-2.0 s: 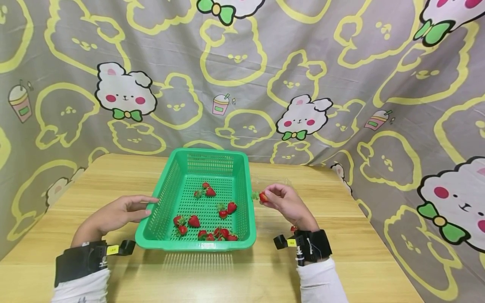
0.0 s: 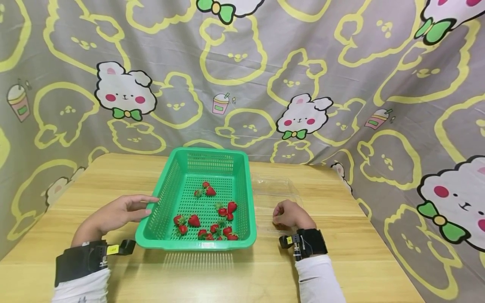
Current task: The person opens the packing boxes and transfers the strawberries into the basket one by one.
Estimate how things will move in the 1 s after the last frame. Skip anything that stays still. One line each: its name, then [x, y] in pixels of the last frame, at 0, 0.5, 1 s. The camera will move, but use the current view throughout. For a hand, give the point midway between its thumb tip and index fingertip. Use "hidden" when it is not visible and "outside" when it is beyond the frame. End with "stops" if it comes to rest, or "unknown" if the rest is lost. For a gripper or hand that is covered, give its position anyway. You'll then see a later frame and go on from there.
red strawberry with a yellowish patch: [279, 224] [273, 208] [271, 204]
right hand: [275, 221] [272, 206] [270, 202]

